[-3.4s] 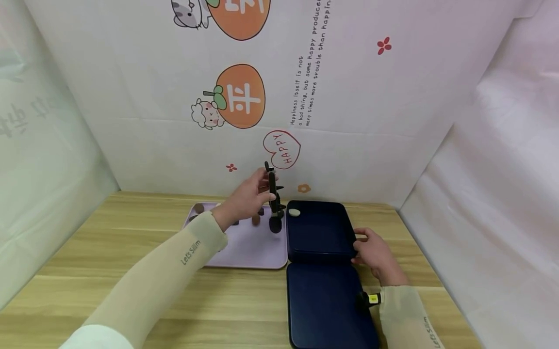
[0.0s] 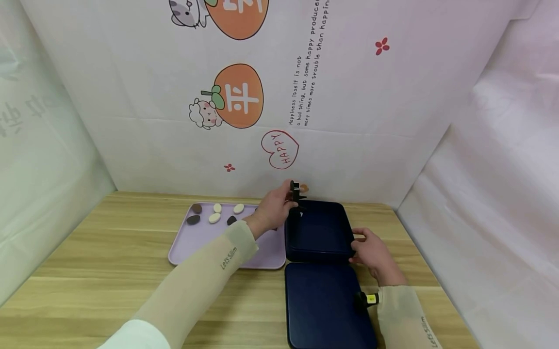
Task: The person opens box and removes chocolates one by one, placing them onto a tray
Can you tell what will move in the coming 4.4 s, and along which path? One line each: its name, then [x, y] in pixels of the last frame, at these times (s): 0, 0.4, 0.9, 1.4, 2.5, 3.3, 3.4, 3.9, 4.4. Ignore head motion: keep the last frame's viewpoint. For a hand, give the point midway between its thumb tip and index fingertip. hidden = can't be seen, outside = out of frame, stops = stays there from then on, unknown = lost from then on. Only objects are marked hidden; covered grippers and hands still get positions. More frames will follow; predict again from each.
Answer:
black-tipped metal tongs: [295, 195] [292, 196] [265, 191] [196, 193] [164, 214] [112, 212] [111, 218] [114, 242] [120, 257]
oval white chocolate: [301, 214] [306, 221] [297, 223] [227, 225] [189, 237] stops
left hand: [304, 196] [299, 189] [266, 178] [200, 183] [173, 205] [111, 210] [112, 216] [97, 246] [106, 276]

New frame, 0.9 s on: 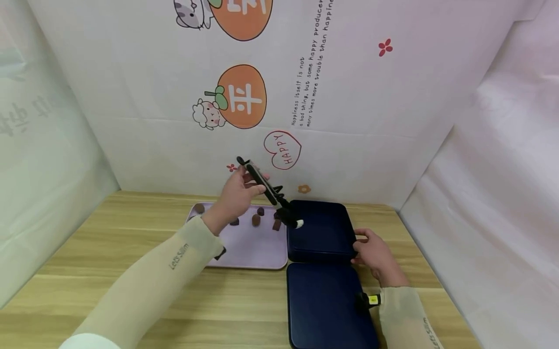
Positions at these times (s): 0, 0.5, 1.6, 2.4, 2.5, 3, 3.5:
black-tipped metal tongs: [267, 191] [199, 193] [168, 214] [117, 211] [116, 217] [118, 241] [124, 256]
oval white chocolate: [300, 223] [229, 225] [192, 236] stops
left hand: [269, 178] [203, 183] [176, 205] [116, 209] [116, 215] [101, 245] [110, 274]

